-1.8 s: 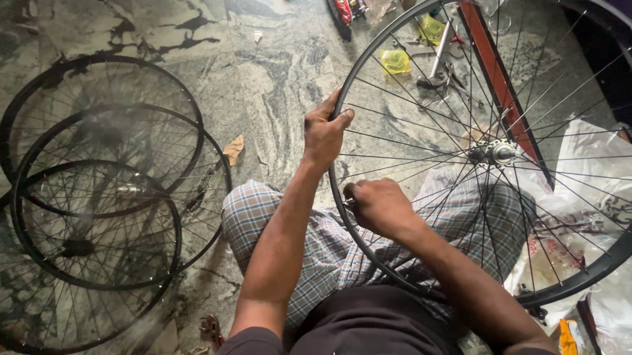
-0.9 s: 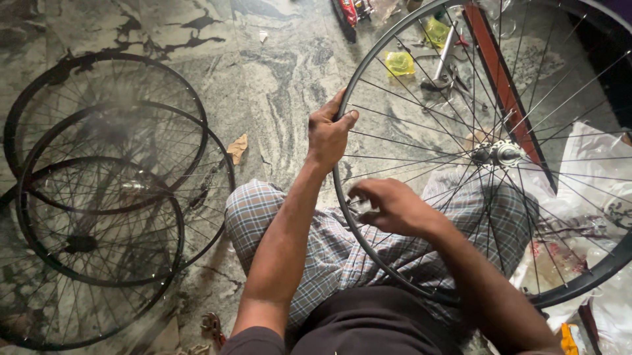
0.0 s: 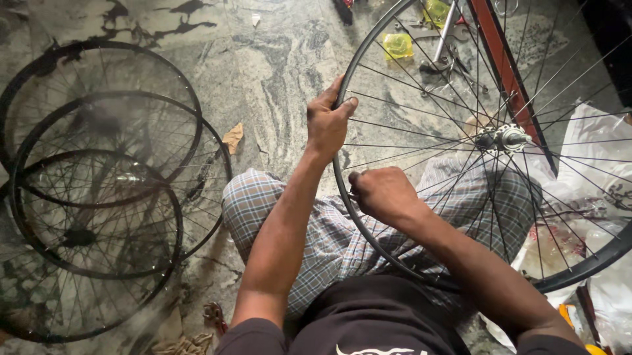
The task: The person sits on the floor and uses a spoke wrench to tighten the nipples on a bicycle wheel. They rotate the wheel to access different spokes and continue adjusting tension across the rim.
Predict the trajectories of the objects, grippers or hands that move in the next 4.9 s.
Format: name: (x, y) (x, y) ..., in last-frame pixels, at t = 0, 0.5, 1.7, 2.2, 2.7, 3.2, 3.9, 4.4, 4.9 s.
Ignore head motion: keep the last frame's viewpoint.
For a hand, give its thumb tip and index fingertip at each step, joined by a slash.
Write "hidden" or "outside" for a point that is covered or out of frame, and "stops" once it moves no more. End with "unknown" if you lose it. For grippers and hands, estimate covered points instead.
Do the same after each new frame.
small round metal spoke wrench: (354, 193) (360, 197) (367, 181) (359, 195) (358, 194) (360, 194) (357, 195) (359, 191) (354, 194)
right hand: (363, 187)/(359, 181) (362, 207)/(356, 186) (368, 185)/(366, 179) (358, 197)/(364, 189) (359, 195)/(364, 190) (358, 195)/(363, 187) (363, 193)/(353, 187) (364, 202)/(362, 195) (358, 205)/(351, 192)

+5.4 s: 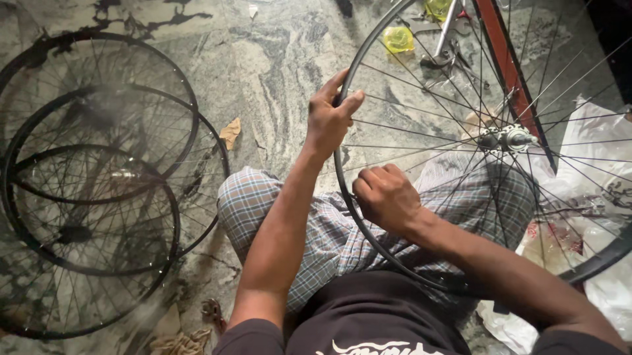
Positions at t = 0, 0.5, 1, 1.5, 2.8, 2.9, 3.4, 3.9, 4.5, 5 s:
black-rimmed bicycle wheel with silver hub: (502, 139) (494, 132) (490, 142) (476, 137) (475, 144) (478, 144) stops
small round metal spoke wrench: (355, 198) (371, 170) (355, 195) (359, 207) (365, 209) (354, 212) (356, 210) (370, 201) (359, 208) (376, 208)
left hand: (359, 97)/(348, 74) (355, 101)/(344, 74) (353, 96)/(341, 85) (344, 110)/(332, 81) (345, 108)/(340, 97) (346, 107)/(339, 88) (355, 110)/(347, 88) (352, 117)/(342, 96) (354, 112)/(343, 89) (353, 112)/(343, 88)
right hand: (360, 198)/(361, 190) (378, 181)/(377, 176) (361, 201)/(359, 189) (372, 221)/(369, 209) (367, 219)/(356, 202) (362, 212)/(353, 199) (364, 219)/(356, 202) (370, 207)/(379, 199) (360, 215)/(368, 205) (375, 210)/(377, 199)

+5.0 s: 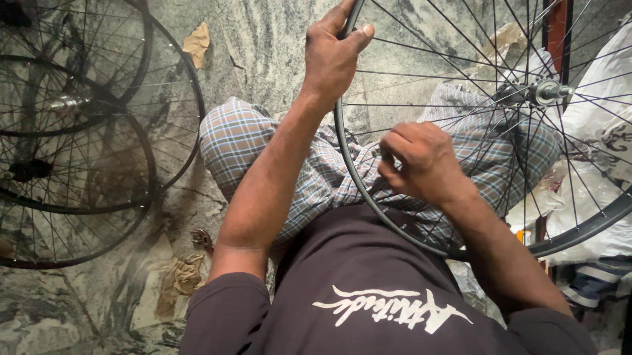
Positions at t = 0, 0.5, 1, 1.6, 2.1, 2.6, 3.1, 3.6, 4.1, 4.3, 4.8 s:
small round metal spoke wrench: (385, 160) (371, 160) (371, 158) (368, 159) (366, 158) (370, 154) (366, 156) (364, 155) (366, 158) (366, 156) (370, 175)
left hand: (370, 29)/outside (368, 30)/outside (370, 29)/outside (366, 29)/outside (366, 31)/outside (364, 26)/outside (362, 27)/outside (363, 26)/outside (364, 27)/outside (364, 28)/outside (373, 13)/outside
right hand: (383, 162)/(388, 150) (376, 175)/(372, 162) (378, 167)/(369, 149) (367, 182)/(371, 169) (371, 178)/(374, 167) (368, 165)/(379, 157) (363, 162)/(374, 156) (360, 163)/(372, 154) (369, 159)/(370, 152) (371, 165)/(366, 152) (377, 194)/(365, 180)

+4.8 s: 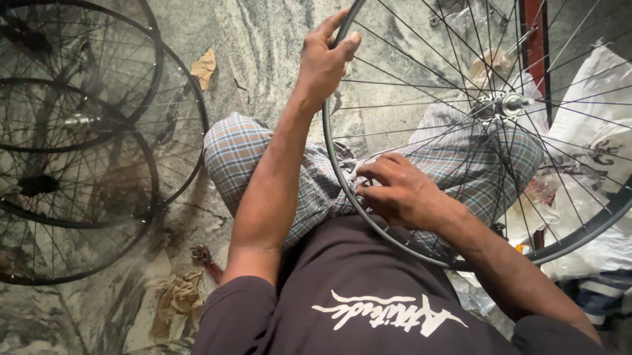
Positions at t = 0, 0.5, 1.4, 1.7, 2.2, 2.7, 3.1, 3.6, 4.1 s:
black-rimmed bicycle wheel with silver hub: (497, 106) (510, 90) (517, 91) (517, 89) (515, 90) (517, 92) (517, 90) stops
small round metal spoke wrench: (362, 184) (362, 166) (361, 166) (368, 165) (362, 166) (363, 166) (364, 166) (371, 171) (382, 159)
left hand: (359, 37)/(348, 8) (352, 50)/(342, 12) (361, 39)/(350, 4) (360, 44)/(349, 10) (362, 42)/(348, 2) (365, 40)/(349, 1) (365, 41)/outside (362, 46)/(347, 8) (363, 39)/outside
right hand: (370, 203)/(358, 189) (369, 173)/(362, 162) (368, 167)/(365, 152) (373, 173)/(368, 155) (371, 168)/(365, 155) (369, 168)/(368, 157) (377, 186)/(374, 173) (374, 184)/(372, 163) (380, 164)/(390, 156)

